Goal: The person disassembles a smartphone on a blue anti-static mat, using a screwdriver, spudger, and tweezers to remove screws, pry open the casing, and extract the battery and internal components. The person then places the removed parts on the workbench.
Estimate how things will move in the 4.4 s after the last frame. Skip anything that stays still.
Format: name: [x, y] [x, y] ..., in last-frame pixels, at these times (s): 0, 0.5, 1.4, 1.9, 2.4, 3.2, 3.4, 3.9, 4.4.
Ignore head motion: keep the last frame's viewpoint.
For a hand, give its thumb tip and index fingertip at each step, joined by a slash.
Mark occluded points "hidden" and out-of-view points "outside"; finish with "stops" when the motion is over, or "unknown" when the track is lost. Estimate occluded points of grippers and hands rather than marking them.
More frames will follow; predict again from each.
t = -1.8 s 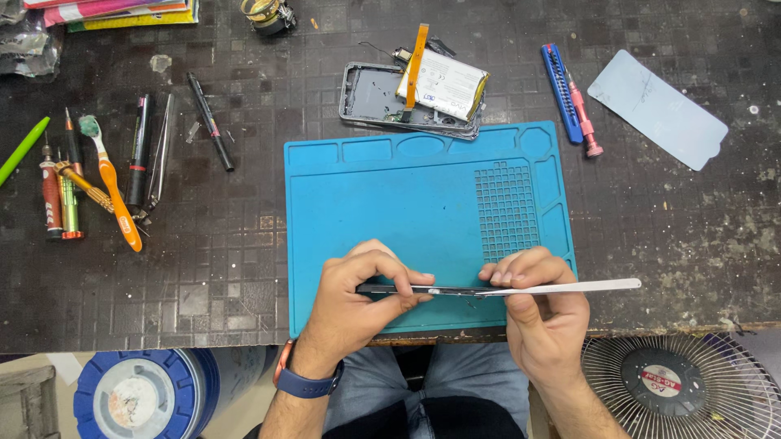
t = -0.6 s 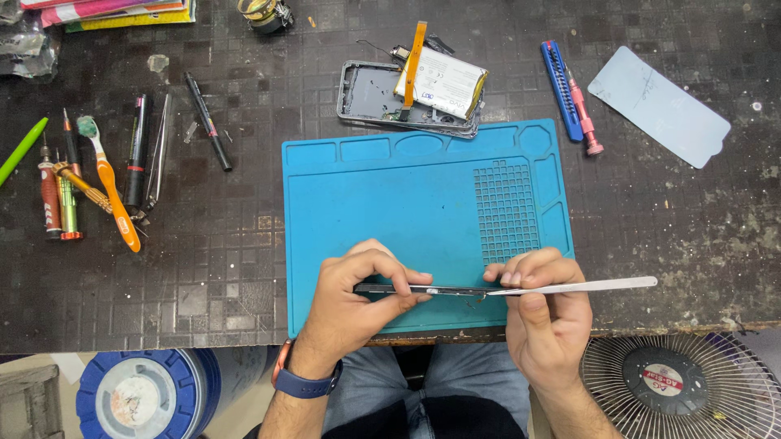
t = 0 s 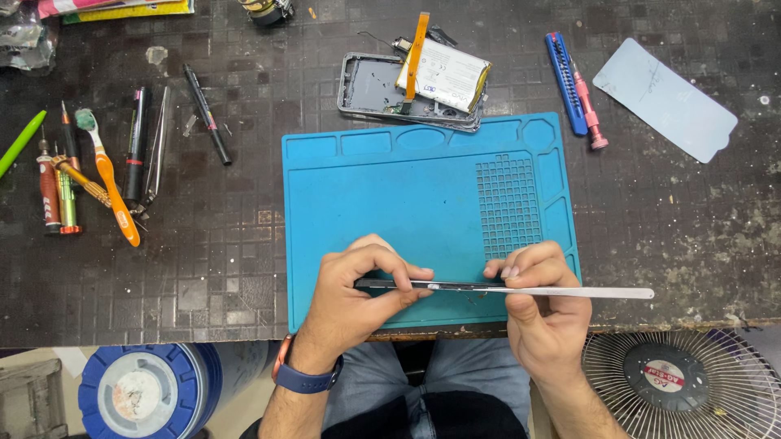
silver metal tweezers: [569, 291] [576, 300] [506, 330] [507, 338] [514, 352] [513, 362] [518, 364] [558, 293] [472, 141]
right hand: [519, 297]/[513, 290] [541, 286]/[549, 271] [492, 306]/[495, 280] [490, 296]/[497, 278] [490, 294]/[497, 281] [488, 293]/[497, 287] [498, 287]/[505, 287] [535, 220]/[556, 210] [459, 106]/[467, 100]

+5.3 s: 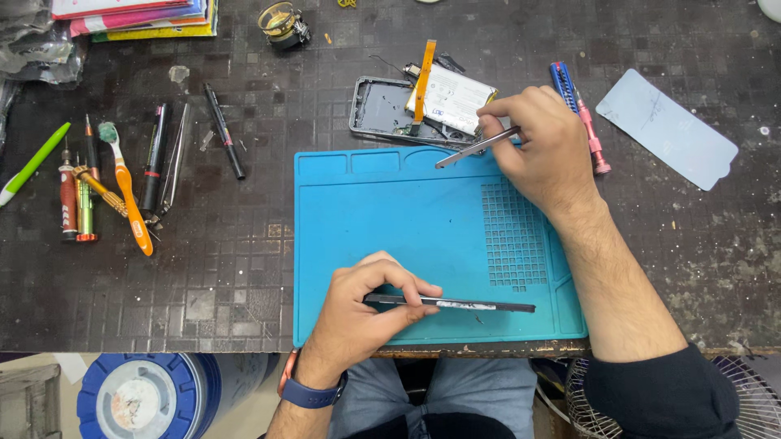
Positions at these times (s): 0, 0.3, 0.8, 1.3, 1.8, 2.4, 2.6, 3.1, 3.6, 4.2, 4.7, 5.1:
smartphone display frame with orange flex cable: [449, 302] [446, 291] [440, 273] [447, 271] stops
silver metal tweezers: [491, 143] [497, 141] [512, 137] [519, 136] [523, 135] [526, 137] [525, 138] [525, 138] [525, 142] [523, 146] [495, 214] [466, 243]
left hand: [430, 306]/[413, 296] [426, 291]/[404, 254] [366, 256]/[376, 223] [441, 326]/[430, 245] [443, 313]/[430, 242] [444, 310]/[429, 242] [444, 308]/[427, 241] [440, 284]/[431, 246] [425, 271]/[424, 242] [425, 278]/[435, 255] [434, 280]/[435, 259] [436, 281]/[429, 255]
right hand: [484, 119]/[488, 117] [493, 117]/[496, 116] [509, 111]/[509, 116] [513, 110]/[515, 118] [517, 109]/[520, 122] [520, 107]/[522, 119] [517, 108]/[521, 119] [517, 107]/[521, 119] [516, 110]/[520, 119] [512, 112]/[518, 121] [477, 225]/[476, 216] [478, 263]/[471, 244]

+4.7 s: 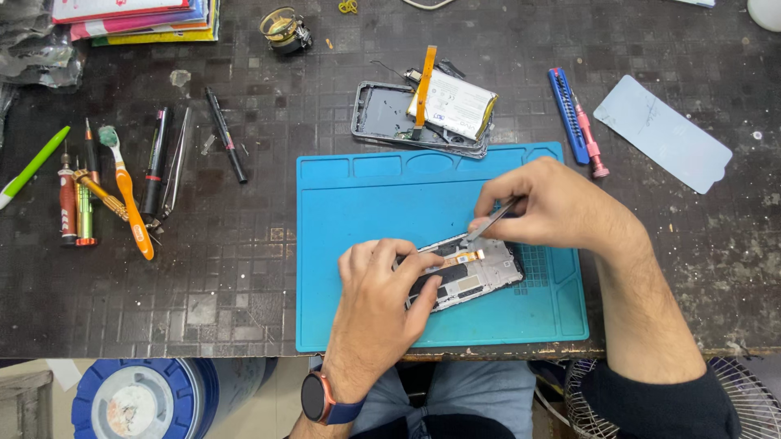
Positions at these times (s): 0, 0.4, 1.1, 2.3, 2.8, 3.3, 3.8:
smartphone display frame with orange flex cable: [453, 273] [453, 275] [450, 276] [452, 276] [454, 276] [456, 272] [452, 247]
silver metal tweezers: [494, 217] [465, 246] [442, 277] [477, 226] [566, 75] [528, 113] [528, 113]
left hand: [434, 283]/[435, 262] [437, 284]/[429, 259] [438, 293]/[429, 273] [409, 271]/[399, 265] [446, 310]/[419, 259] [458, 308]/[428, 240] [437, 293]/[416, 242]
right hand: [477, 228]/[476, 220] [478, 266]/[471, 247] [455, 277]/[445, 266] [476, 242]/[474, 223] [564, 120]/[576, 96] [567, 117]/[580, 109] [574, 138]/[583, 127]

